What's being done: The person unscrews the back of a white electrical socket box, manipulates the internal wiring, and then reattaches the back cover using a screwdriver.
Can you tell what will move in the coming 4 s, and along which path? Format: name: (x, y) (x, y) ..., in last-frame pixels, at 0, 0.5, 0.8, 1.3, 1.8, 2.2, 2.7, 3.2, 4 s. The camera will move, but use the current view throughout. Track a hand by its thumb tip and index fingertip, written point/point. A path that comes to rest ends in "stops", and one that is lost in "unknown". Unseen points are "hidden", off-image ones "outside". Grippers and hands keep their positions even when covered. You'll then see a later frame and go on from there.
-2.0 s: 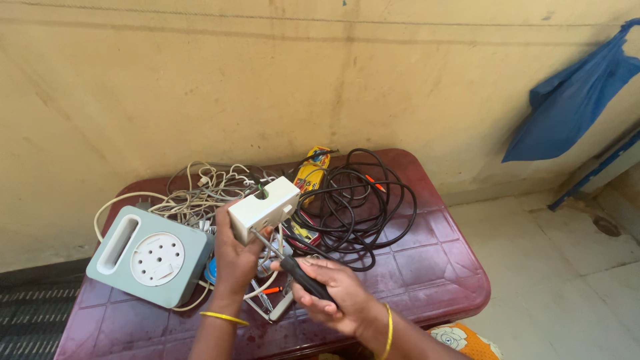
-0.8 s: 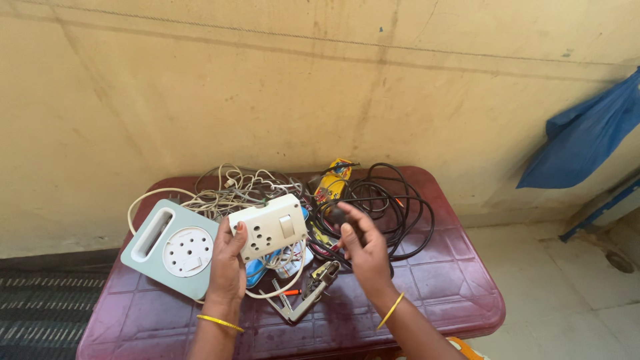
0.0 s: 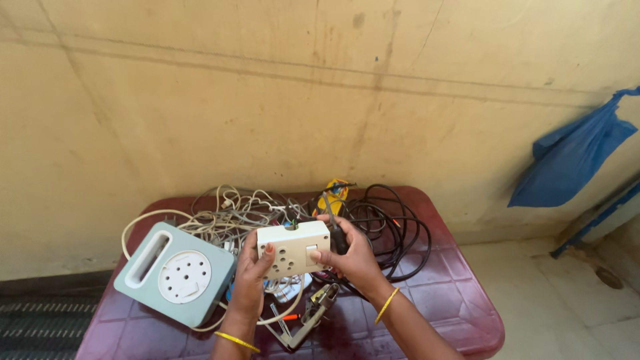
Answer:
white electrical socket box: (294, 249) (292, 245) (247, 235) (248, 230) (293, 262) (310, 246) (292, 238) (256, 234) (273, 227)
black-handled screwdriver: (336, 233) (345, 227) (375, 223) (371, 219) (337, 282) (358, 247) (360, 227) (335, 258) (335, 255)
left hand: (271, 244)/(274, 227) (263, 240)/(264, 226) (207, 235)/(230, 228) (206, 232)/(233, 222) (254, 243)/(284, 238) (253, 242)/(285, 228) (275, 245)/(275, 231) (237, 237)/(239, 227) (271, 251)/(252, 229)
right hand: (312, 255)/(319, 222) (329, 240)/(333, 221) (367, 236)/(372, 218) (367, 235)/(368, 213) (336, 271)/(317, 247) (335, 258)/(345, 226) (352, 237)/(350, 227) (336, 270)/(333, 247) (335, 265)/(337, 248)

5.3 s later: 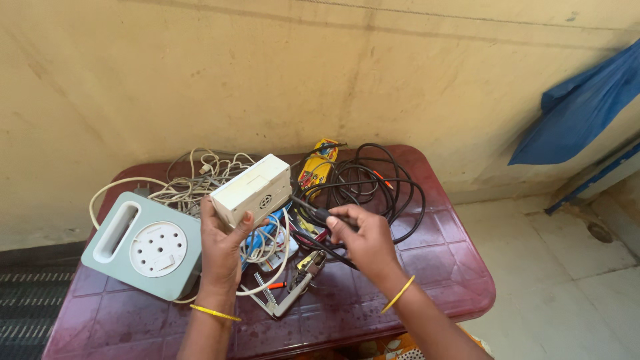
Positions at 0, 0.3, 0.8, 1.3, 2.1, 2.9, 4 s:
white electrical socket box: (251, 192) (249, 189) (245, 196) (243, 192) (236, 191) (235, 191) (284, 212)
black-handled screwdriver: (322, 215) (323, 219) (319, 221) (315, 217) (308, 212) (351, 206) (352, 216)
left hand: (252, 213)/(232, 193) (248, 212)/(229, 194) (241, 210)/(225, 195) (242, 210)/(222, 192) (235, 210)/(214, 194) (215, 203)/(218, 186) (279, 242)/(263, 203)
right hand: (333, 223)/(329, 218) (339, 215)/(321, 226) (321, 229)/(323, 216) (320, 227)/(311, 217) (318, 230)/(315, 205) (353, 221)/(356, 194) (358, 202)/(340, 208)

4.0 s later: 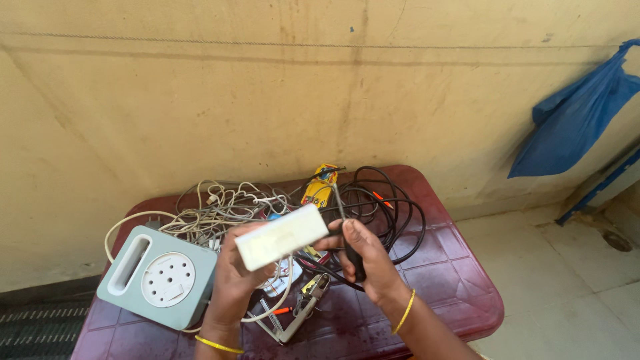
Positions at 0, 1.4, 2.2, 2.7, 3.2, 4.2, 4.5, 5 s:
white electrical socket box: (281, 237) (321, 251) (248, 245) stops
black-handled screwdriver: (347, 237) (364, 223) (303, 236) (296, 236) (293, 237) (301, 233) (303, 236) (305, 242)
left hand: (276, 267)/(261, 229) (317, 283)/(290, 232) (244, 258)/(227, 225) (245, 259)/(232, 227) (246, 261)/(231, 226) (252, 264)/(236, 223) stops
right hand: (351, 223)/(335, 230) (358, 234)/(351, 221) (311, 248)/(308, 235) (305, 250)/(298, 236) (304, 251)/(298, 238) (314, 245)/(320, 234) (311, 248)/(314, 227) (318, 238)/(311, 243)

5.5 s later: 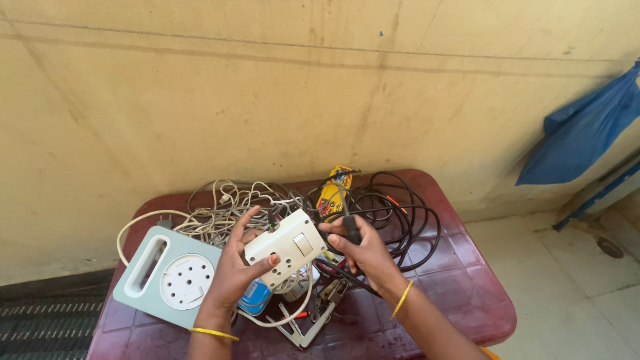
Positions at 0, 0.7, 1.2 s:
white electrical socket box: (286, 248) (301, 243) (286, 232)
left hand: (280, 260)/(257, 209) (295, 263)/(261, 208) (279, 245)/(269, 221)
right hand: (332, 237)/(336, 228) (333, 235)/(330, 234) (365, 232)/(356, 208)

